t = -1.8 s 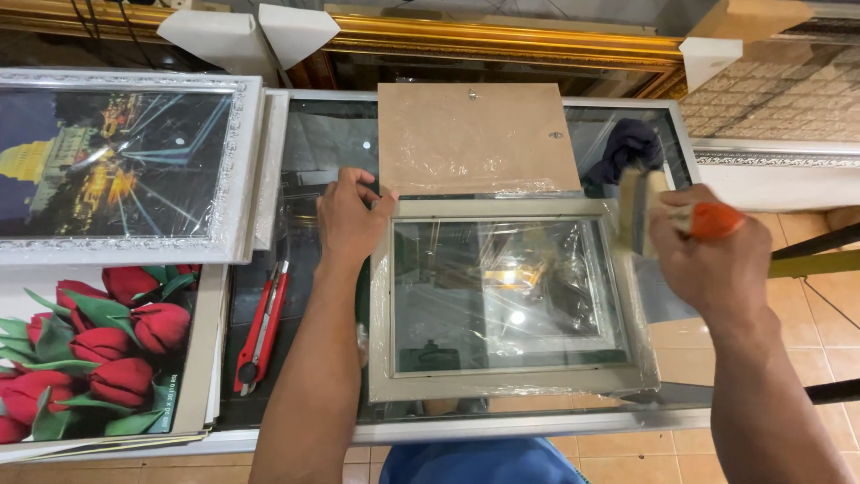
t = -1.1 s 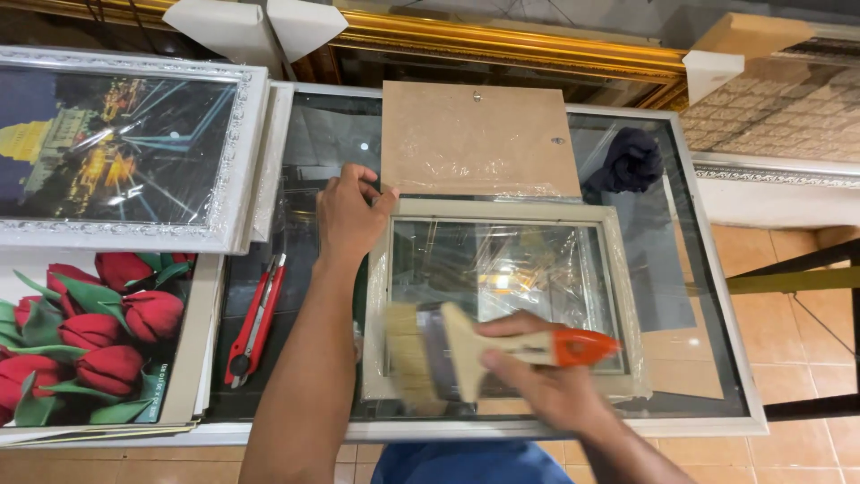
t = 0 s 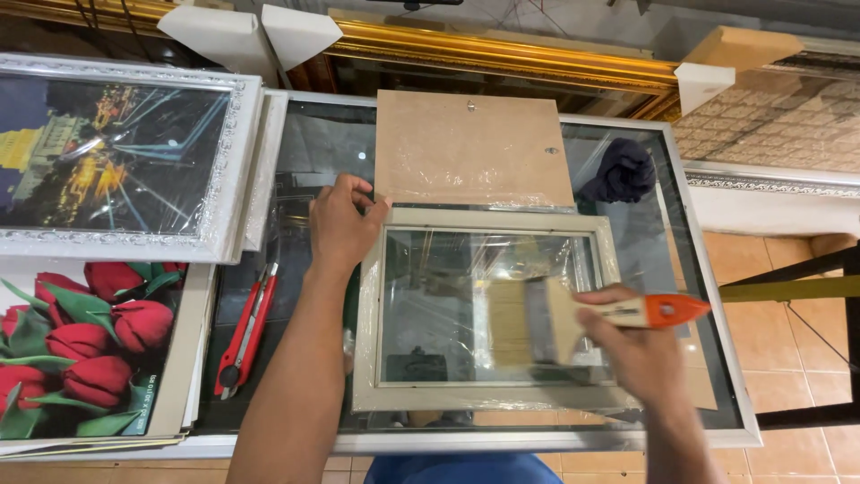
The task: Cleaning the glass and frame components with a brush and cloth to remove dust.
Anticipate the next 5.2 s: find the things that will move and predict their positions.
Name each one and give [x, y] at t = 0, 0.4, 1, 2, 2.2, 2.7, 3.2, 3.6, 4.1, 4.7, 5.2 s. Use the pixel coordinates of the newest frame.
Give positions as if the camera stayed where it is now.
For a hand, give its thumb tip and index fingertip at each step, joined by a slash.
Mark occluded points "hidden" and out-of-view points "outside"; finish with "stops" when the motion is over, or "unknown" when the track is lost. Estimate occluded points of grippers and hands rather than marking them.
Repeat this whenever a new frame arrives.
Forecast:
wide paintbrush with orange-tipped handle: [578, 317] [516, 285] [644, 275] [616, 335] [591, 333] [595, 226] [570, 230] [363, 220] [600, 254] [456, 264] [503, 321]
left hand: [384, 202]/[367, 190] [387, 203]/[367, 195] [381, 198]/[369, 194] [552, 329]/[544, 249] [586, 368]/[568, 346] [606, 250]/[590, 231] [581, 240]/[580, 200] [390, 237]/[389, 190] [621, 270]/[619, 233] [488, 284]/[475, 238] [513, 341]/[522, 298]
right hand: [582, 319]/[577, 303] [520, 288]/[521, 267] [629, 278]/[635, 261] [625, 347]/[609, 325] [611, 331]/[591, 295] [672, 200]/[610, 195] [677, 201]/[618, 189] [657, 199]/[612, 194] [667, 202]/[617, 195] [654, 203]/[610, 198] [650, 202]/[611, 199]

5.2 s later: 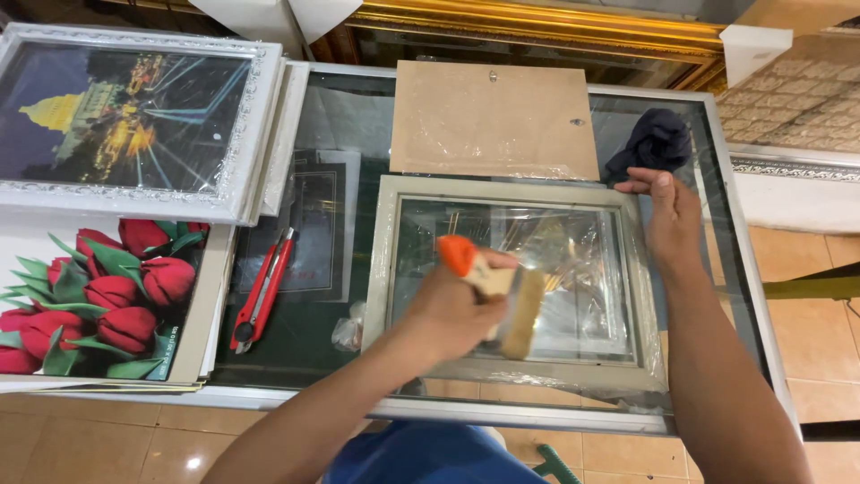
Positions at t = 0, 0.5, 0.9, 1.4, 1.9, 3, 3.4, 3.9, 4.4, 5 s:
wide paintbrush with orange-tipped handle: [493, 285] [392, 302] [437, 193] [456, 103] [512, 209] [570, 321] [600, 179] [634, 130] [620, 215] [338, 148]
left hand: [501, 304]/[515, 263] [394, 316]/[424, 297] [443, 218]/[456, 193] [462, 131]/[470, 114] [509, 228]/[507, 214] [585, 344]/[573, 315] [594, 203]/[593, 189] [620, 143]/[645, 122] [632, 235]/[627, 217] [361, 155]/[353, 138]
right hand: [666, 173]/[625, 172] [668, 168]/[634, 171] [662, 172]/[627, 173] [662, 173]/[629, 173] [660, 175]/[629, 173] [664, 174]/[632, 172] [664, 171]/[631, 174] [691, 169]/[627, 173] stops

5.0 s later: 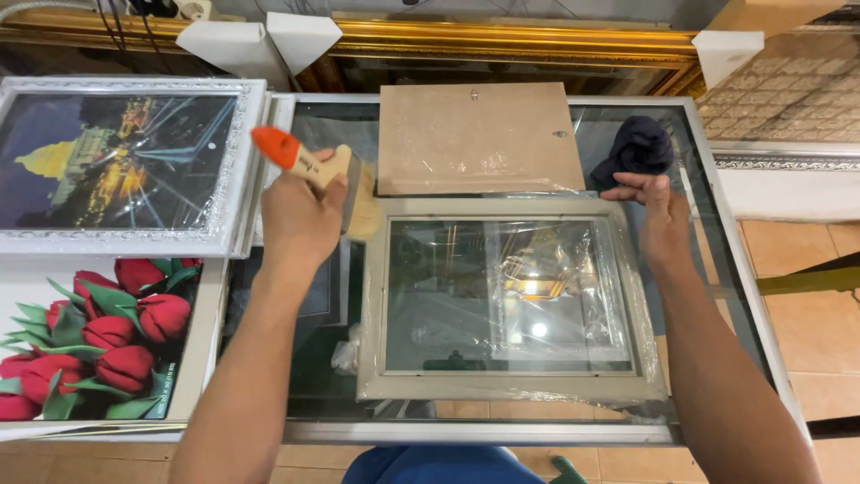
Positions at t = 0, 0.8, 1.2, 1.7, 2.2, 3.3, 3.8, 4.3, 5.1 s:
wide paintbrush with orange-tipped handle: [322, 175] [418, 254] [423, 265] [476, 285] [471, 241] [461, 279] [504, 256] [554, 244] [628, 315]
left hand: [345, 180]/[337, 164] [431, 262]/[459, 250] [453, 288]/[458, 259] [491, 301]/[490, 272] [381, 214]/[376, 196] [377, 214]/[371, 199] [390, 222]/[371, 203] [387, 220]/[370, 204] [382, 218]/[372, 206]
right hand: [668, 176]/[615, 175] [660, 179]/[616, 184] [643, 190]/[611, 188] [495, 351]/[482, 305] [527, 303]/[513, 271] [534, 330]/[512, 299] [589, 307]/[567, 281] [645, 291]/[621, 268] [746, 307]/[691, 308]

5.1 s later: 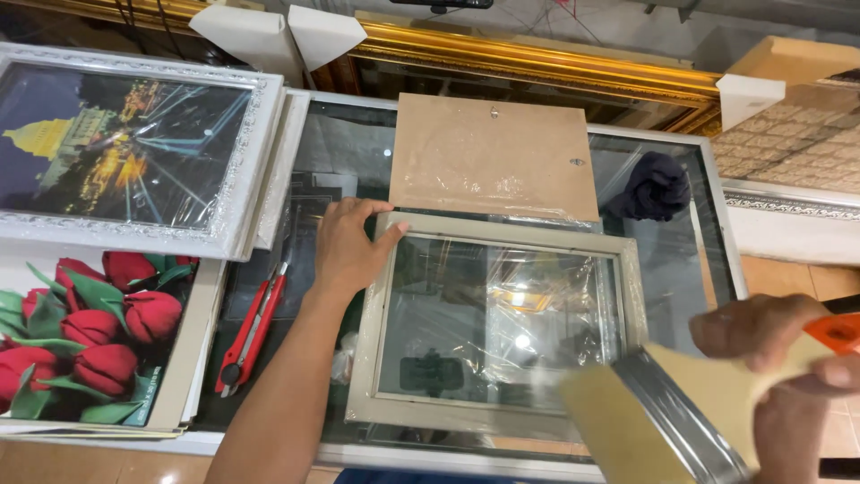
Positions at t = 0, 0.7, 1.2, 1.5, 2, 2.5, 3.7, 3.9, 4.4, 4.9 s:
wide paintbrush with orange-tipped handle: [719, 397] [643, 374] [719, 315] [684, 302] stops
dark navy cloth: [652, 188] [652, 188] [652, 188] [652, 188] [646, 169] [615, 223] [561, 271] [578, 269] [450, 252] [453, 270]
left hand: [399, 224]/[389, 210] [382, 214]/[386, 207] [383, 211]/[387, 205] [384, 212]/[387, 207] [384, 212]/[387, 205] [384, 214]/[388, 207] [394, 214]/[388, 211] [393, 212]/[387, 209] stops
right hand: [808, 372]/[745, 365] [708, 405]/[673, 387] [703, 252]/[745, 285] [688, 194]/[712, 200] [628, 181]/[668, 148] [628, 227]/[620, 191] [556, 302]/[567, 254] [577, 289]/[591, 251] [458, 284]/[465, 238] [468, 289]/[465, 251]

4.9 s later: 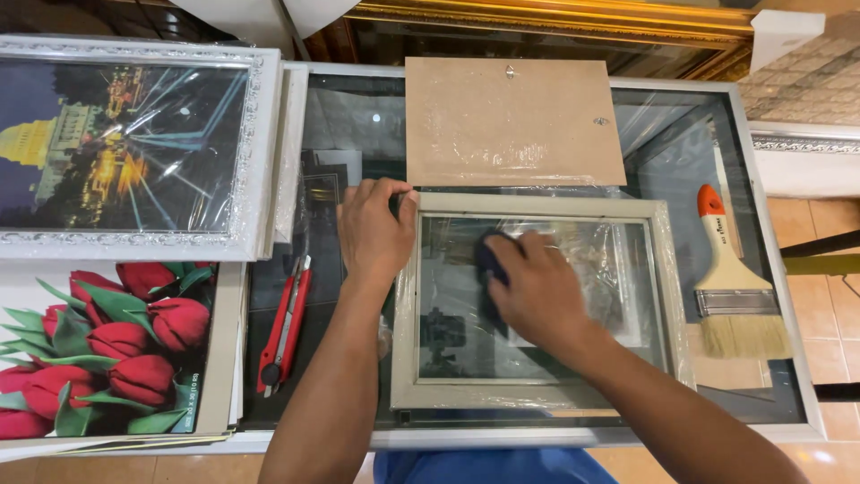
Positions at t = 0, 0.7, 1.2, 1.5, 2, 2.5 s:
dark navy cloth: [493, 262] [620, 276] [438, 246] [566, 254] [437, 235] [619, 253]
right hand: [498, 275]/[493, 237] [628, 275]/[633, 243] [443, 282]/[445, 233] [561, 277]/[568, 240] [439, 262]/[432, 231] [611, 263]/[623, 232]

